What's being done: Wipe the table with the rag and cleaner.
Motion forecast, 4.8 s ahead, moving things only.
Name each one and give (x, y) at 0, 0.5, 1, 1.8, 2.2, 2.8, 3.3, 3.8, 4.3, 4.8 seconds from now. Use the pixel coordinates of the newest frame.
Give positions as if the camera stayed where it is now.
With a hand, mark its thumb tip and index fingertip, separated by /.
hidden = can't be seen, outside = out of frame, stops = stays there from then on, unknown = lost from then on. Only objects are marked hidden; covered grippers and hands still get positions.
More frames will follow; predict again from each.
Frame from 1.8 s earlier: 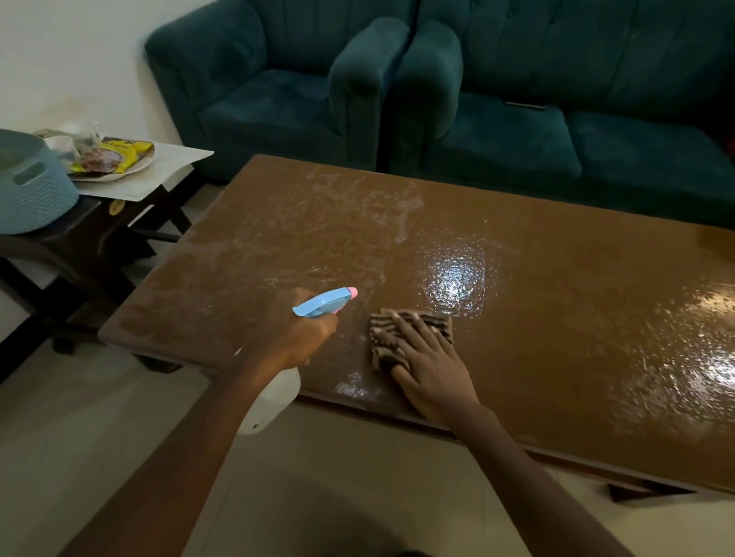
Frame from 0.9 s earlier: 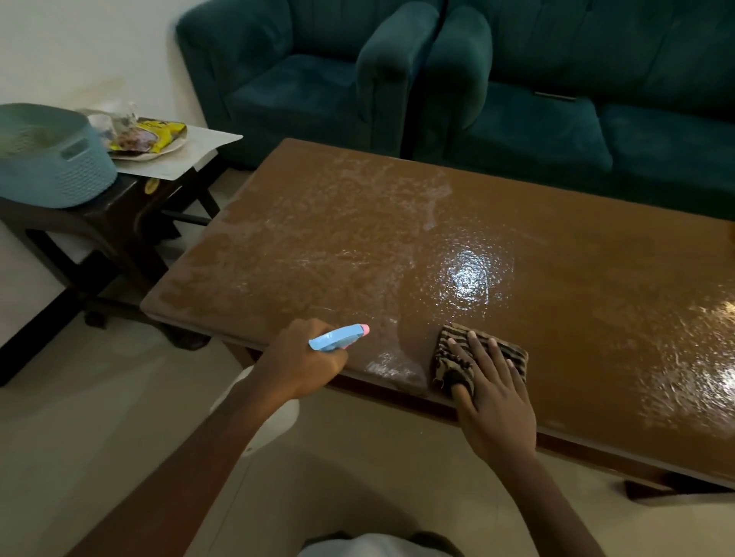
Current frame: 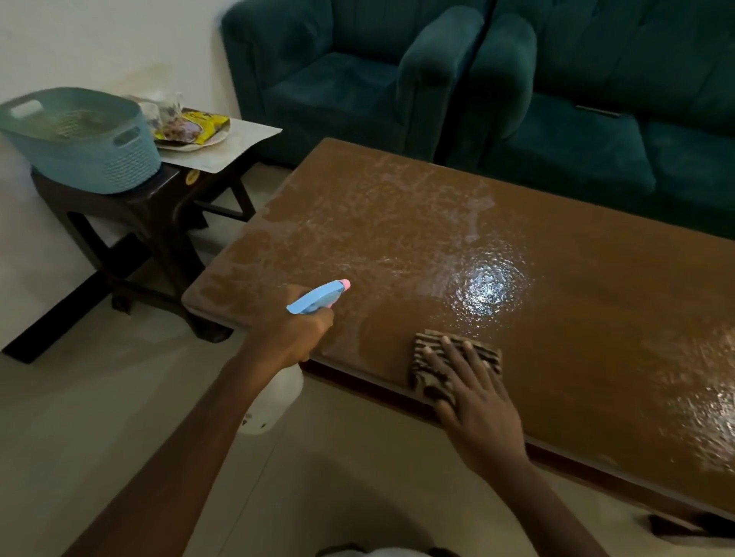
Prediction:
white spray bottle with blue trigger head: (285, 365) (285, 329) (330, 288) (337, 250) (336, 246) (345, 231) (371, 214) (363, 204) (384, 198) (385, 188)
brown striped rag: (456, 365) (391, 332) (477, 318) (438, 276) (444, 233) (449, 260) (493, 264) (480, 201) (472, 220) (502, 182)
left hand: (330, 304)/(329, 307) (331, 273)/(328, 272) (390, 246)/(382, 242) (371, 206)/(368, 214) (370, 199)/(367, 208) (389, 195)/(386, 207) (419, 180)/(405, 184) (404, 162)/(399, 173) (428, 167)/(418, 175) (425, 151)/(418, 155)
right hand: (437, 395)/(428, 348) (373, 354)/(362, 317) (457, 334)/(452, 299) (426, 295)/(410, 267) (419, 244)/(421, 220) (432, 272)/(425, 248) (475, 274)/(474, 249) (454, 200)/(463, 187) (458, 230)/(452, 211) (479, 182)/(488, 171)

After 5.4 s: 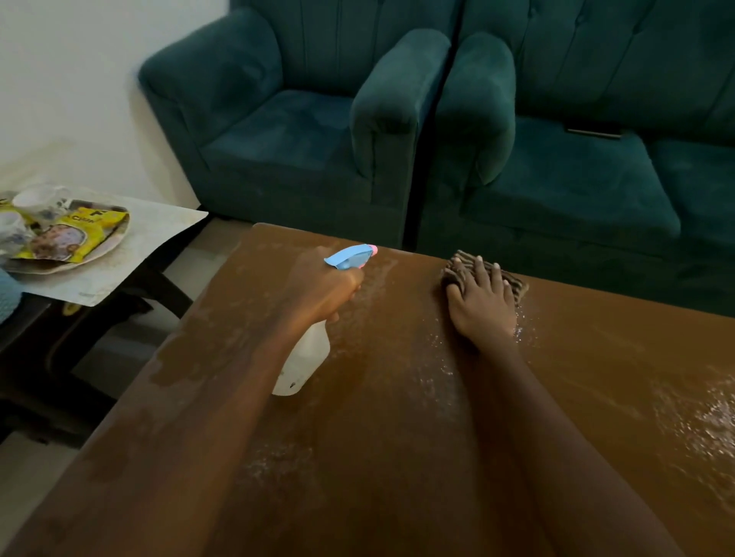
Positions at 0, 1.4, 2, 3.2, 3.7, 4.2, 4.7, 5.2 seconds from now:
white spray bottle with blue trigger head: (312, 330) (210, 307) (209, 307) (126, 312) (101, 311) (107, 324) (144, 336) (124, 359)
brown striped rag: (485, 279) (342, 291) (344, 287) (300, 234) (297, 235) (300, 251) (373, 304) (292, 304)
left hand: (359, 265)/(346, 266) (266, 251)/(256, 254) (263, 251)/(256, 258) (171, 247)/(168, 248) (149, 250)/(150, 254) (154, 260)/(156, 264) (220, 291)/(214, 280) (197, 297)/(193, 293)
right hand: (452, 283)/(462, 261) (320, 304)/(321, 275) (322, 299)/(326, 271) (270, 239)/(285, 223) (273, 242)/(286, 224) (280, 260)/(291, 243) (352, 312)/(367, 290) (257, 319)/(271, 291)

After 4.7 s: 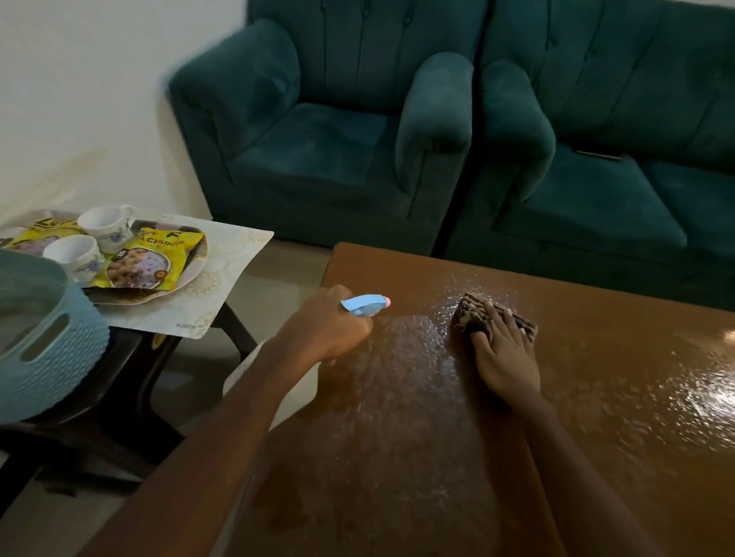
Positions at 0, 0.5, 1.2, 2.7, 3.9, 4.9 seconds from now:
white spray bottle with blue trigger head: (293, 368) (283, 394) (280, 399) (164, 444) (245, 516) (162, 528)
brown striped rag: (494, 322) (418, 325) (432, 357) (310, 330) (473, 393) (399, 394)
left hand: (369, 317)/(355, 305) (352, 324)/(338, 319) (341, 327)/(328, 323) (215, 360)/(214, 368) (349, 439)/(327, 426) (231, 428)/(229, 429)
right hand: (477, 330)/(479, 307) (390, 342)/(389, 312) (416, 381)/(401, 341) (298, 343)/(291, 334) (461, 417)/(446, 371) (362, 414)/(372, 367)

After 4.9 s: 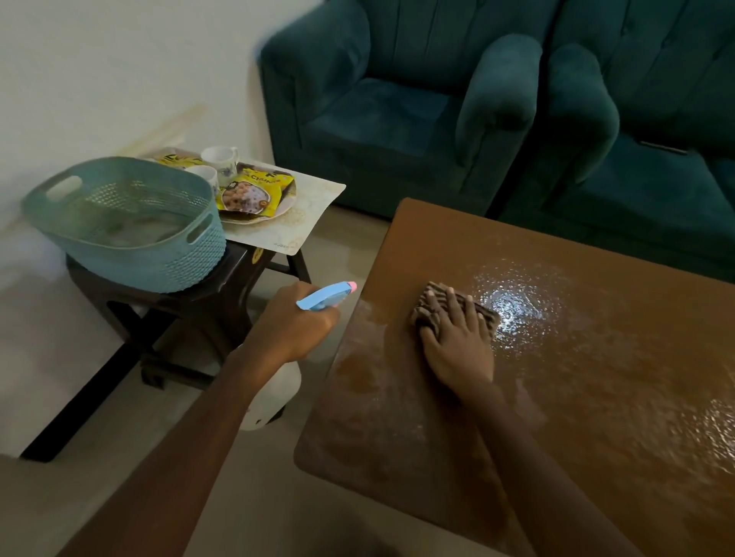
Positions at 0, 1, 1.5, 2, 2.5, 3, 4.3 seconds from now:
white spray bottle with blue trigger head: (281, 365) (225, 388) (267, 385) (382, 467) (368, 495) (341, 504) (272, 514)
brown striped rag: (455, 312) (355, 374) (387, 349) (551, 382) (562, 400) (571, 428) (475, 497)
left hand: (331, 306)/(328, 309) (277, 328)/(274, 337) (325, 327)/(323, 328) (453, 404)/(448, 400) (459, 441)/(444, 422) (424, 438)/(412, 431) (335, 431)/(325, 425)
right hand: (423, 323)/(433, 291) (350, 407)/(327, 368) (381, 373)/(364, 338) (540, 400)/(521, 359) (530, 405)/(532, 367) (549, 442)/(542, 396) (457, 536)/(439, 471)

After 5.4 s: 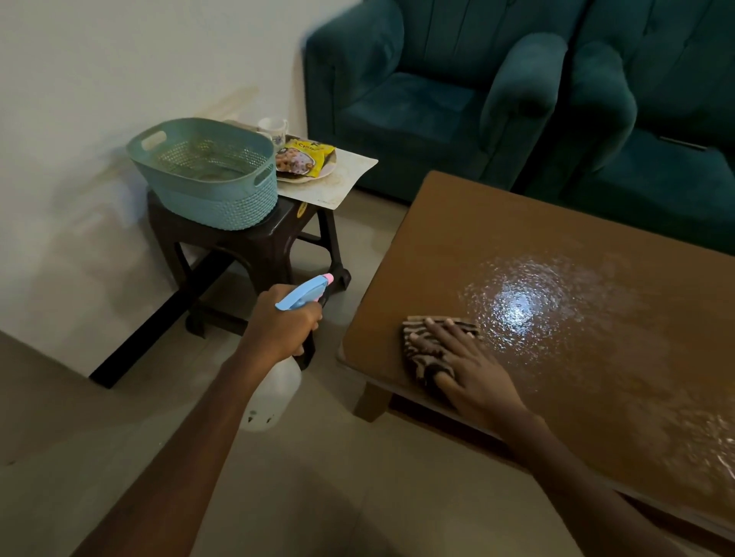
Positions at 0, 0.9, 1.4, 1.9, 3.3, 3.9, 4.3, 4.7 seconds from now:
white spray bottle with blue trigger head: (279, 364) (284, 354) (315, 343) (369, 328) (460, 323) (458, 311) (442, 310) (443, 309)
brown striped rag: (439, 348) (404, 390) (512, 327) (551, 364) (570, 326) (516, 331) (488, 333) (496, 339)
left hand: (315, 301)/(315, 309) (318, 294)/(319, 302) (358, 282)/(357, 288) (424, 267)/(422, 271) (527, 262)/(520, 271) (506, 250)/(507, 260) (481, 253)/(474, 264) (471, 262)/(470, 266)
right hand: (436, 368)/(415, 335) (410, 430)/(384, 393) (486, 332)/(494, 301) (549, 380)/(537, 341) (562, 330)/(570, 305) (518, 340)/(512, 307) (482, 344)/(477, 308) (477, 342)/(473, 304)

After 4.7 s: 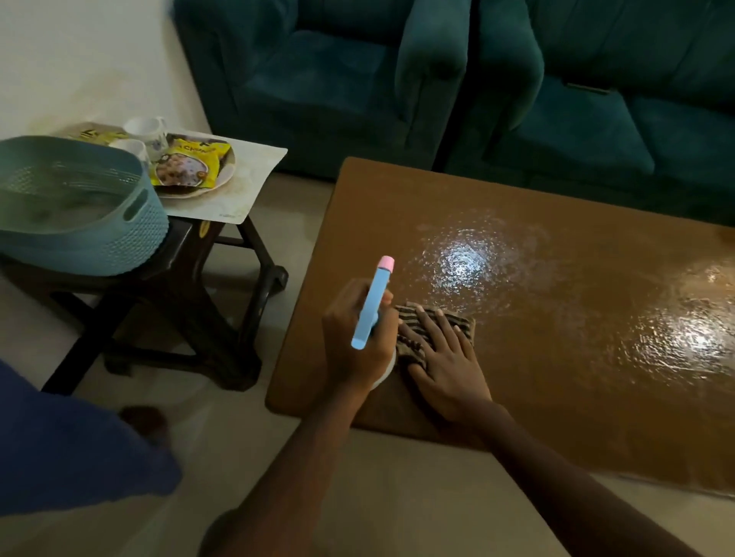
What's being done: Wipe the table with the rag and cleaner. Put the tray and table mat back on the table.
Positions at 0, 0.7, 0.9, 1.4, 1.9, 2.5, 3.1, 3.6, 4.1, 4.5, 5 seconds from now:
white spray bottle with blue trigger head: (370, 335) (362, 352) (362, 352) (362, 352) (362, 352) (362, 352) hidden hidden hidden hidden hidden
brown striped rag: (434, 334) (428, 344) (423, 358) (423, 358) (423, 358) (423, 358) hidden hidden hidden hidden hidden
tray with two cups and yellow packets: (158, 160) (158, 160) (158, 160) (158, 160) (158, 160) (158, 160) (158, 160) (152, 166) (155, 174) (158, 159) (247, 142)
left hand: (385, 295)/(386, 297) (337, 352)/(326, 284) (337, 280)/(329, 230) (273, 77)/(253, 62) (165, 18)/(147, 14) (160, 62)/(142, 56) (126, 102)/(112, 104) (98, 123)/(74, 134) (74, 140)/(48, 152) (73, 120)/(49, 130) (166, 102)/(145, 115)
right hand: (410, 358)/(402, 317) (446, 324)/(437, 313) (465, 263)/(450, 260) (335, 100)/(332, 107) (225, 34)/(231, 32) (223, 96)/(224, 87) (223, 144)/(232, 136) (226, 162)/(243, 158) (229, 165)/(241, 162) (237, 156)/(251, 153) (326, 140)/(335, 145)

